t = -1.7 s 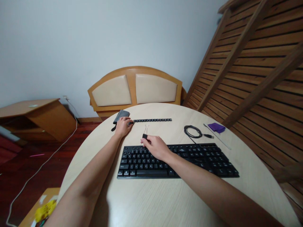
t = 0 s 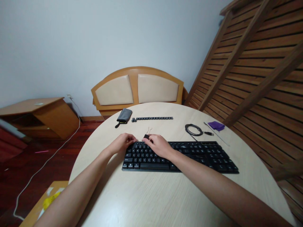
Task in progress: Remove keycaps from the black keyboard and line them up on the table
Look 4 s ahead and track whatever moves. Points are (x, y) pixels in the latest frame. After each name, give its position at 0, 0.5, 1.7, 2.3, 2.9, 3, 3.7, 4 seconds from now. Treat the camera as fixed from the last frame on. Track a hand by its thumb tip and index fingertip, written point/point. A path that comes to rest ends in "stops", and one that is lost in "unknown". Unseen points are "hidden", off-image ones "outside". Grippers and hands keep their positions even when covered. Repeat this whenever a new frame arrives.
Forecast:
black keyboard: (178, 156) (185, 164) (188, 166) stops
wire keycap puller: (146, 136) (151, 136) (144, 140) (144, 139) (148, 135) (149, 133) (151, 131) (151, 131)
left hand: (136, 141)/(137, 144) (143, 141)/(143, 144) (140, 149)/(142, 148) (140, 149)/(141, 148) (144, 148)/(144, 148) (144, 146)/(145, 145) stops
right hand: (143, 139)/(148, 146) (149, 138)/(151, 145) (142, 144)/(145, 149) (142, 143)/(145, 147) (145, 138)/(144, 144) (145, 136)/(144, 142) (146, 134)/(146, 138) (146, 134)/(145, 138)

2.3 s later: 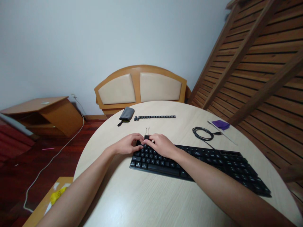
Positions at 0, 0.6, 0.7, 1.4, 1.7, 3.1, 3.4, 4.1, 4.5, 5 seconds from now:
wire keycap puller: (147, 137) (151, 133) (152, 132) stops
black keycap: hidden hidden hidden (148, 142) (148, 141) (149, 140) (149, 139) (142, 117) (139, 120) (139, 120)
left hand: (143, 147)/(144, 146) (146, 146)/(147, 146) (147, 144)/(147, 143) (148, 143)/(147, 142) (147, 143)/(147, 141) (147, 142)/(149, 141) (148, 141)/(149, 139) (143, 117)/(143, 116) (141, 120)/(142, 118) (140, 120)/(141, 118)
right hand: (144, 141)/(148, 145) (147, 136)/(147, 142) (148, 135)/(147, 140) (149, 132)/(148, 136) (149, 132)/(148, 136) (149, 132)/(148, 136) (149, 132)/(149, 135) (148, 133)/(148, 137) stops

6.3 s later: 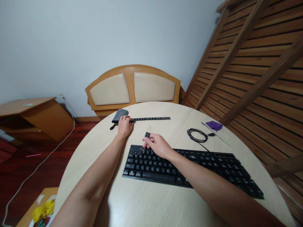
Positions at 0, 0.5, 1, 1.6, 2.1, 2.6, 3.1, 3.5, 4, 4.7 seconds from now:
wire keycap puller: (147, 135) (147, 135) (147, 135) (147, 135) (146, 136) (145, 137) (144, 138) (144, 139) (144, 142) (145, 139)
left hand: (132, 123)/(133, 120) (132, 123)/(133, 120) (133, 122)/(134, 120) (133, 122)/(134, 120) (142, 133)/(142, 133) (138, 152)/(141, 147) (139, 154)/(140, 148) stops
right hand: (143, 139)/(143, 142) (143, 139)/(143, 142) (143, 139)/(142, 142) (143, 139)/(143, 142) (142, 140)/(141, 145) (142, 141)/(142, 146) (142, 141)/(142, 146) (142, 142)/(145, 150) (142, 146)/(146, 150) (143, 143)/(146, 149)

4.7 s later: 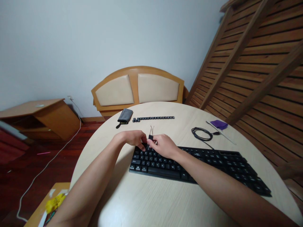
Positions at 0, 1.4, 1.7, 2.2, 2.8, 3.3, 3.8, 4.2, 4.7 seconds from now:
wire keycap puller: (151, 137) (161, 126) (161, 125) (162, 125) (163, 124) (162, 125) (162, 125) (161, 125) (160, 126)
black keycap: hidden (153, 134) (153, 134) (154, 134) (156, 132) (156, 133) (153, 125) (143, 116) (139, 120)
left hand: (144, 152)/(146, 145) (154, 138)/(151, 136) (154, 138)/(152, 135) (154, 136)/(153, 134) (155, 136)/(157, 133) (156, 135)/(157, 134) (153, 126)/(154, 125) (143, 118)/(143, 116) (141, 122)/(141, 120)
right hand: (148, 140)/(151, 146) (156, 126)/(153, 130) (156, 127)/(154, 131) (156, 125)/(154, 130) (157, 124)/(155, 129) (157, 125)/(155, 130) (158, 125)/(156, 129) (156, 125)/(155, 130) (156, 127)/(154, 131)

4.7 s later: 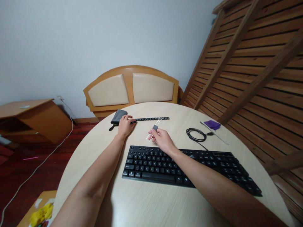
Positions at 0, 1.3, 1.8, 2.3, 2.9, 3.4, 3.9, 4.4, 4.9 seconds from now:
wire keycap puller: (155, 128) (154, 129) (150, 132) (148, 136) (148, 138) (148, 140) (150, 137) (146, 140) (145, 141)
left hand: (135, 123)/(136, 121) (135, 122)/(136, 121) (139, 123)/(140, 120) (145, 146)/(143, 144) (142, 152)/(141, 148) (141, 150)/(140, 148) (139, 148)/(139, 146) stops
right hand: (151, 129)/(148, 133) (151, 130)/(148, 134) (146, 135)/(144, 136) (144, 138)/(144, 143) (144, 141)/(148, 147) (144, 144)/(151, 149) (146, 139)/(150, 146) (143, 143)/(148, 147) (142, 145)/(146, 147)

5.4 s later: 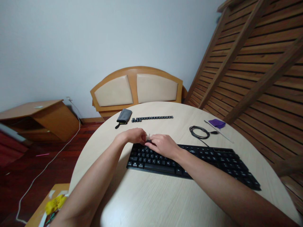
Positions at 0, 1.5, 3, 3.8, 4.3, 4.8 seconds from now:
wire keycap puller: (149, 140) (152, 135) (160, 127) stops
left hand: (144, 144)/(144, 143) (144, 145)/(144, 143) (151, 140)/(152, 138) (151, 138)/(150, 136) (151, 138)/(152, 137) (152, 137)/(154, 134)
right hand: (146, 144)/(151, 146) (149, 137)/(151, 144) (156, 127)/(154, 133) (156, 128)/(154, 132) (156, 128)/(153, 133) (156, 127)/(156, 131)

